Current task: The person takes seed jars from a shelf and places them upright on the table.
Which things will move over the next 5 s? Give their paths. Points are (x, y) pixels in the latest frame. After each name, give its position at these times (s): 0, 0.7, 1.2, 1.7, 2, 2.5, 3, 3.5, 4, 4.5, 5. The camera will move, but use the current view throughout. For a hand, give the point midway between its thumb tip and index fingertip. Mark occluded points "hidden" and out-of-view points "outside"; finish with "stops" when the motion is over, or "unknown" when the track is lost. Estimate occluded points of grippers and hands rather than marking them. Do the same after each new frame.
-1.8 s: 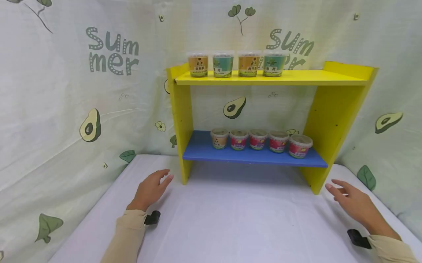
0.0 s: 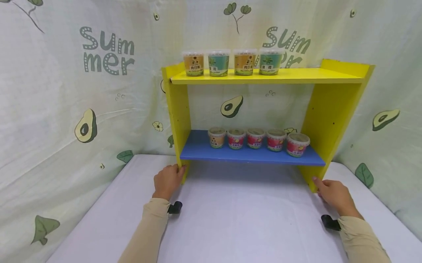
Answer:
seed jar with red label: (297, 145) (297, 145) (297, 145) (297, 145) (298, 146) (300, 149) (301, 153) stops
left hand: (180, 174) (180, 174) (180, 175) (179, 176) (178, 178) (175, 182) (173, 187) (173, 188) (173, 188) (172, 185) (171, 178)
right hand: (323, 185) (323, 183) (323, 183) (323, 183) (324, 185) (326, 190) (327, 196) (327, 198) (328, 196) (332, 189) (338, 184)

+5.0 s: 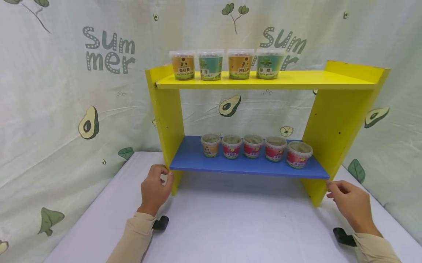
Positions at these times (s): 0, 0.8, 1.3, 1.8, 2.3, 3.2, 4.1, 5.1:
left hand: (167, 175) (175, 160) (179, 158) (181, 161) stops
right hand: (334, 187) (344, 172) (333, 162) (324, 160) (314, 158) (311, 155) (308, 151) (312, 152)

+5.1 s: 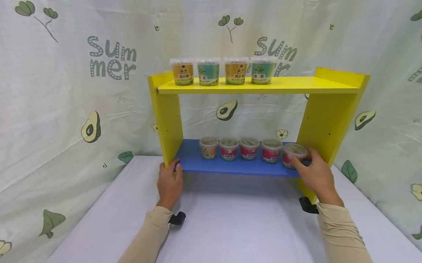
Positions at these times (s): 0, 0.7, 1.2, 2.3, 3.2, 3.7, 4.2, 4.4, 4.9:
seed jar with red label: (294, 156) (297, 156) (298, 155) (294, 153) (274, 155) (256, 163) (241, 175) (232, 180) (217, 190)
right hand: (305, 153) (305, 151) (307, 149) (301, 151) (280, 152) (261, 159) (244, 170) (235, 175) (218, 187)

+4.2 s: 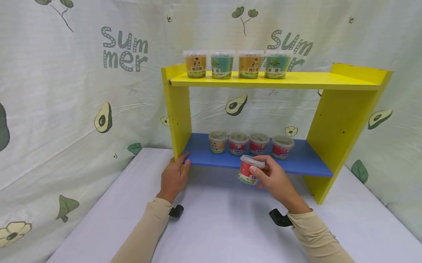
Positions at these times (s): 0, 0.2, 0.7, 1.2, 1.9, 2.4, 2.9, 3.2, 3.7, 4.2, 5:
seed jar with red label: (251, 170) (242, 175) (227, 184) (217, 190) (205, 194) (200, 198) (197, 201) stops
right hand: (255, 165) (245, 171) (228, 181) (219, 187) (207, 193) (202, 198) (197, 201) stops

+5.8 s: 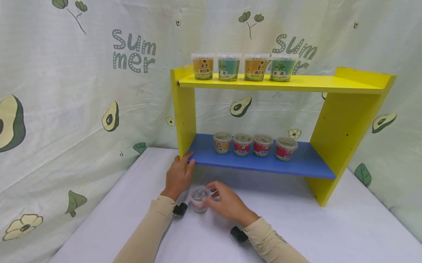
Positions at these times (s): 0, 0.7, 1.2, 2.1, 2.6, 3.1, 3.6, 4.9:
right hand: (205, 196) (227, 192) (242, 179) (269, 167) (286, 159) (301, 153) (303, 147) (297, 144)

